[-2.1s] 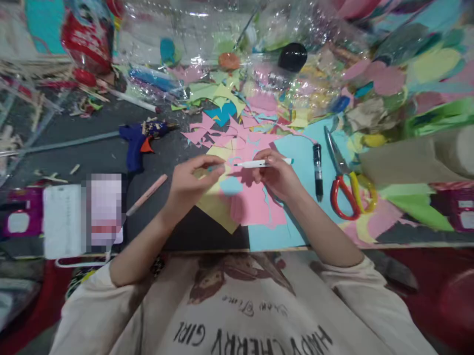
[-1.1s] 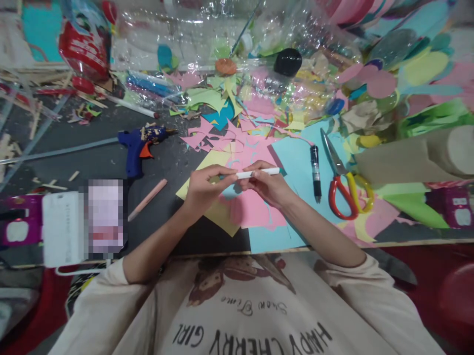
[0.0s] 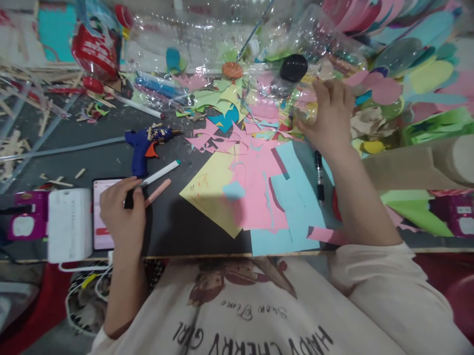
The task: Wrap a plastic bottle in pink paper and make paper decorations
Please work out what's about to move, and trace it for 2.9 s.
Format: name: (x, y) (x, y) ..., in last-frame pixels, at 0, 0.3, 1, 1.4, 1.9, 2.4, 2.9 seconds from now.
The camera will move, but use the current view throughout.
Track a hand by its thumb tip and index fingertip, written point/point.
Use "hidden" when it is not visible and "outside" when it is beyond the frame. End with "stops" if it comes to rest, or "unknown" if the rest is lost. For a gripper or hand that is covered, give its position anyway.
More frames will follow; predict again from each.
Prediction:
clear plastic bottle with blue cap: (302, 102) (270, 107) (233, 137) (234, 127) (255, 100) stops
cut pink paper scrap: (259, 192) (259, 192) (259, 192) (264, 187) (273, 185) (287, 167) (296, 160)
cut light blue paper scrap: (298, 195) (298, 195) (298, 195) (298, 195) (298, 195) (312, 172) (326, 166)
left hand: (141, 189)/(145, 182) (139, 187)/(140, 175) (214, 168)/(224, 158) (220, 171)/(227, 153) (265, 198)/(266, 183) (261, 195)/(262, 179) (214, 198)/(221, 182)
right hand: (291, 116)/(303, 84) (282, 126)/(284, 99) (245, 183)/(250, 189) (253, 184)/(258, 193) (265, 185)/(261, 189) (259, 180)/(257, 152) (266, 172)/(264, 151)

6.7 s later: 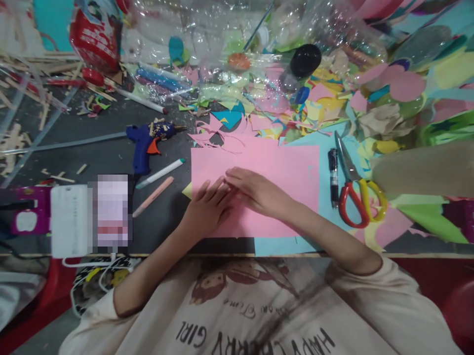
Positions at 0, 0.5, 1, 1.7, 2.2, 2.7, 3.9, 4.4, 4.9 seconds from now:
large pink paper sheet: (256, 189) (246, 191) (245, 190) (248, 189) (247, 184) (247, 177) stops
left hand: (231, 208)/(235, 191) (220, 207)/(229, 188) (215, 207)/(226, 194) (229, 237)/(232, 208) (196, 219)/(206, 217) (195, 186)/(197, 189) (226, 198)/(232, 175) stops
right hand: (235, 197)/(221, 182) (283, 158)/(272, 148) (261, 220)/(252, 192) (258, 237)/(250, 202) (283, 223)/(270, 220) (260, 210)/(245, 195) (252, 203)/(249, 182) (253, 204)/(249, 182) (239, 218)/(231, 205)

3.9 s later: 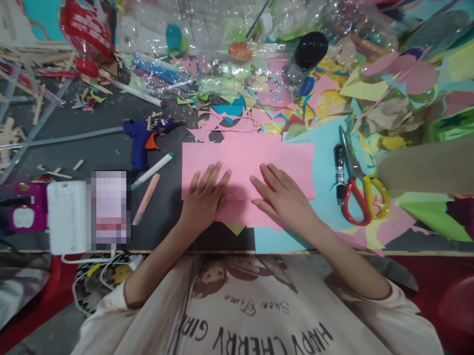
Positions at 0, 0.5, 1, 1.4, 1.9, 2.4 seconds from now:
left hand: (226, 195)/(232, 171) (228, 195)/(231, 169) (228, 195)/(230, 169) (230, 196)/(229, 170) (227, 198)/(237, 188) (224, 218)/(232, 203)
right hand: (252, 200)/(249, 178) (253, 201)/(249, 178) (239, 215)/(231, 202) (254, 215)/(247, 203) (285, 217)/(279, 203) (279, 221)/(271, 209)

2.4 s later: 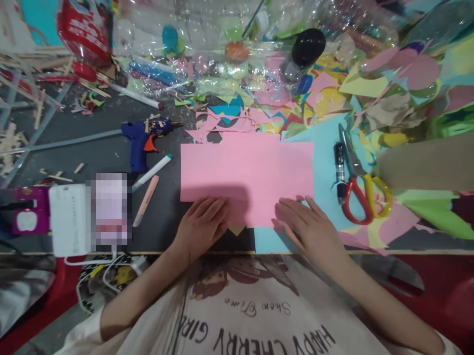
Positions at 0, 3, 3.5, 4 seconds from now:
right hand: (279, 221)/(272, 208) (307, 218)/(302, 206) unknown

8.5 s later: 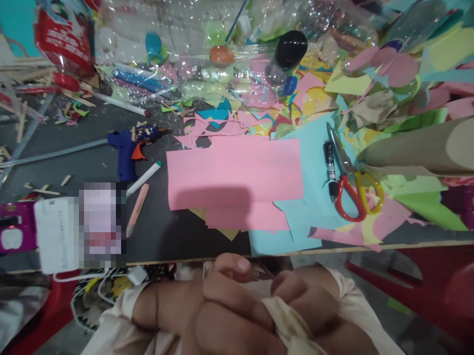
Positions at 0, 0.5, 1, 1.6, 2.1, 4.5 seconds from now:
large pink paper sheet: (235, 174) (235, 174) (235, 174) (235, 175) (248, 181) (213, 110)

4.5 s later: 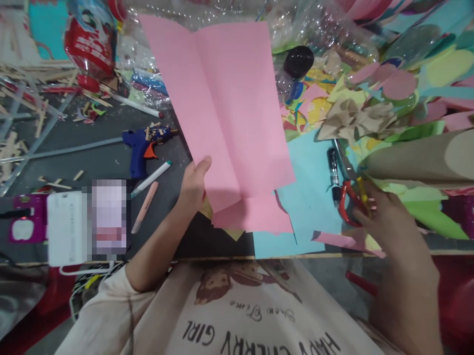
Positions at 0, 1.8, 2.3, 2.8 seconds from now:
large pink paper sheet: (226, 113) (175, 102) (191, 107) (197, 103)
scissors with red and yellow handles: (352, 181) (283, 223) (281, 223) (279, 223)
left hand: (213, 153)/(213, 160) (181, 146)/(194, 144) stops
right hand: (353, 204)/(361, 181) (285, 238)/(268, 227) (283, 239)/(265, 228) (280, 239)/(264, 230)

